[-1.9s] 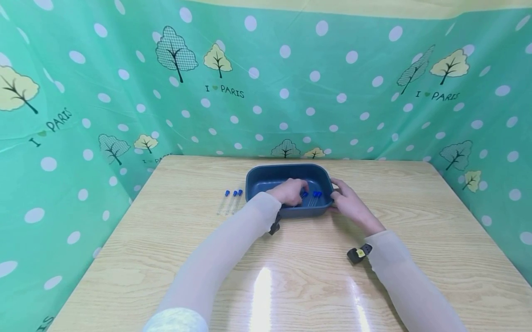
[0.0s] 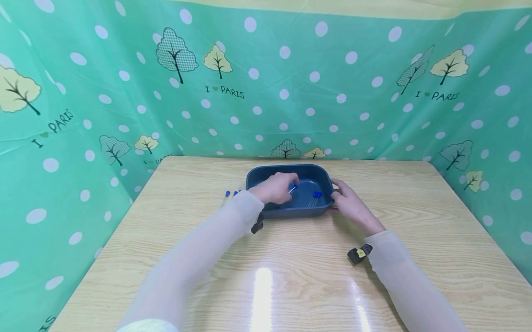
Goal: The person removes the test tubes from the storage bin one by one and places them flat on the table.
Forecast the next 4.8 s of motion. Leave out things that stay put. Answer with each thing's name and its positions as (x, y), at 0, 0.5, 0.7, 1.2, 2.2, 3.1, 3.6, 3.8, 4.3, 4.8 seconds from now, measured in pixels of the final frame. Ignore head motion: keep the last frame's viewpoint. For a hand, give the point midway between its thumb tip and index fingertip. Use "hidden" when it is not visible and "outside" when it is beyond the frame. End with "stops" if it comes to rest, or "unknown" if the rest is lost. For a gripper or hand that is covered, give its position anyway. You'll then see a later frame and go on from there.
clear test tube with blue cap: (290, 191) (288, 191) (287, 191) (283, 190) (268, 189) (251, 187) (240, 189) (235, 190) (226, 193) (220, 195)
left hand: (292, 190) (289, 191) (288, 191) (284, 190) (268, 190) (250, 188) (239, 188) (235, 189) (225, 190) (218, 193)

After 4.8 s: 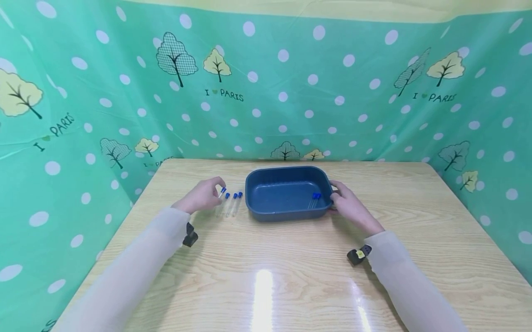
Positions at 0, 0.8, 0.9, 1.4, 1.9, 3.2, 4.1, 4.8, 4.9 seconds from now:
left hand: (218, 195) (215, 198) (214, 198) (214, 200) (214, 200) (212, 201) (215, 199) (225, 204) (228, 206)

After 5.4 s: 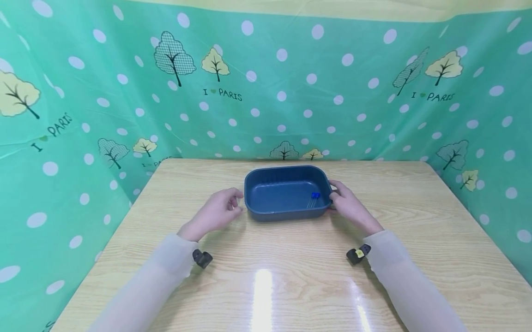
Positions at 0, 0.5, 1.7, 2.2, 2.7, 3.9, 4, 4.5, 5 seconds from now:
left hand: (239, 204) (252, 201) (281, 195) (291, 197) (298, 196) (310, 198) stops

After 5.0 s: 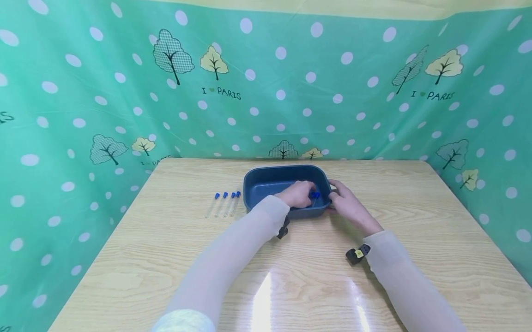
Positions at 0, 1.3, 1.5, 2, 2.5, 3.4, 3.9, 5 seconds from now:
clear test tube with blue cap: (310, 200) (308, 199) (308, 200) (307, 200) (303, 198) (291, 193) (288, 192) (274, 192)
left hand: (311, 197) (309, 198) (309, 198) (309, 198) (305, 195) (294, 191) (289, 190) (274, 191)

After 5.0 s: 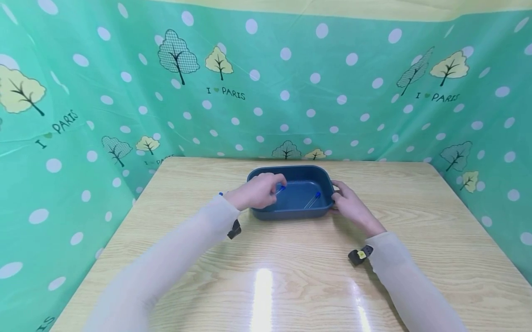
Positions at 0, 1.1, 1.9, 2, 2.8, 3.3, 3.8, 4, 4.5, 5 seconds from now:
clear test tube with blue cap: (278, 192) (256, 189) (239, 193) (238, 194) (224, 195) (216, 197) (213, 198) (211, 200) stops
left hand: (278, 191) (256, 188) (239, 192) (237, 193) (223, 193) (215, 195) (211, 196) (210, 197) stops

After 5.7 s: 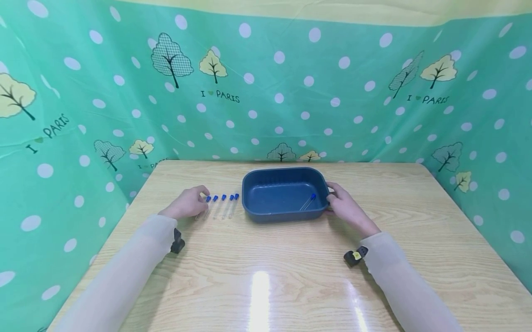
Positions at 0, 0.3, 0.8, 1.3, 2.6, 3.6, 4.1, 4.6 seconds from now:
left hand: (201, 201) (200, 201) (200, 201) (200, 200) (223, 194) (245, 190) (256, 190) (269, 192)

